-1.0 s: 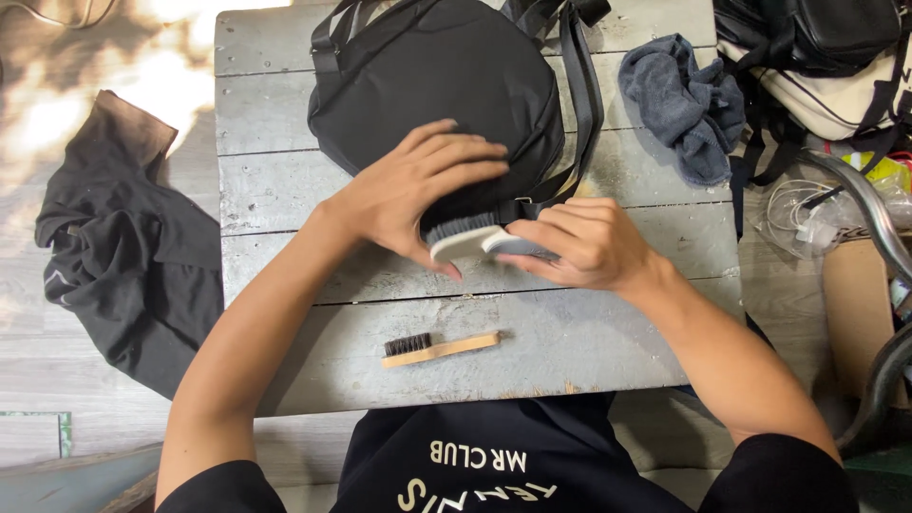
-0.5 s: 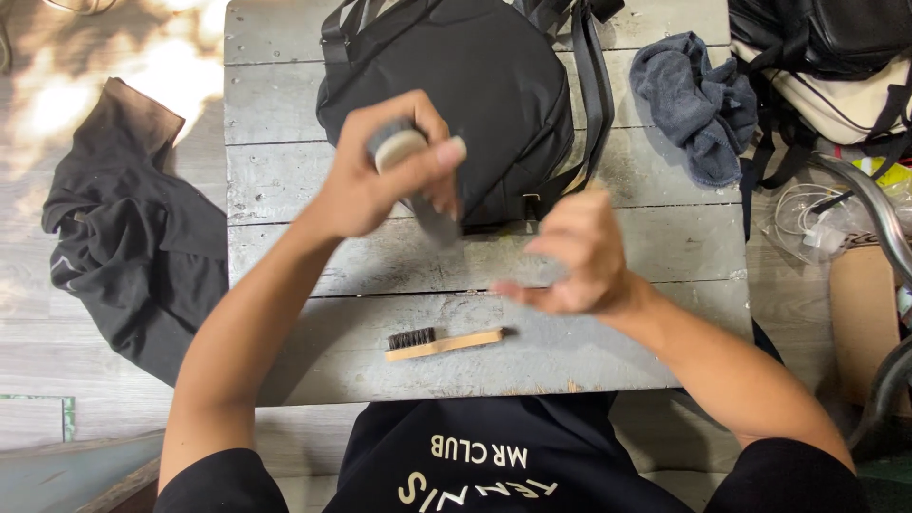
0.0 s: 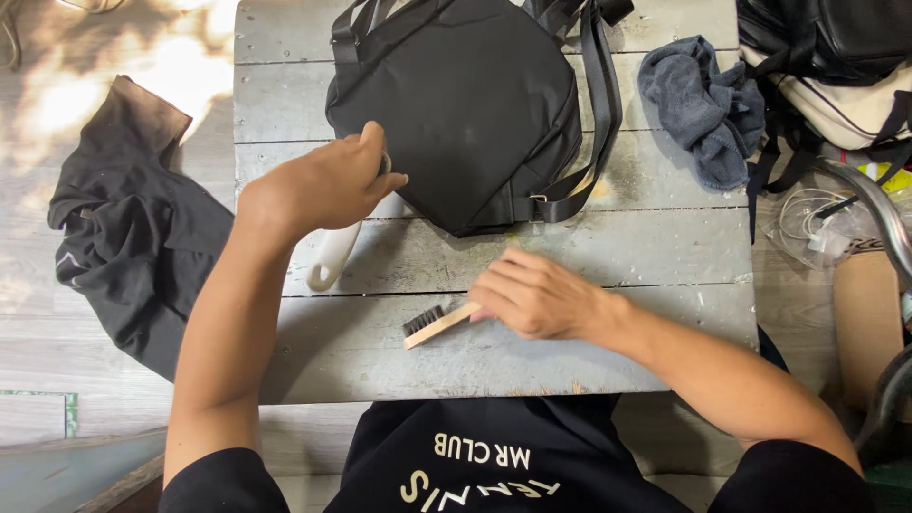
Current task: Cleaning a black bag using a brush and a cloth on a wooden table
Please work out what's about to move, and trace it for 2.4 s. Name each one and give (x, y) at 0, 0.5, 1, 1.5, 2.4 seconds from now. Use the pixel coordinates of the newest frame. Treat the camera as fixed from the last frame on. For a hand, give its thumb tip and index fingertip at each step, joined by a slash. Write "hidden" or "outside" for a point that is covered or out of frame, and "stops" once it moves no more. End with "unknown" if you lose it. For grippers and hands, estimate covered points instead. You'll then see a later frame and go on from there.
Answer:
white plastic scrub brush: (349, 225) (326, 235) (301, 195) (290, 184) (290, 184)
small wooden brush: (453, 318) (550, 172) (550, 167) (513, 226) (532, 208)
left hand: (394, 182)/(371, 168) (339, 175)/(328, 156) (305, 133)/(307, 120) (453, 120)/(447, 83) (473, 154)/(482, 114)
right hand: (471, 316)/(479, 302) (562, 180)/(562, 168) (562, 171)/(572, 164) (514, 238)/(521, 214) (530, 217)/(534, 179)

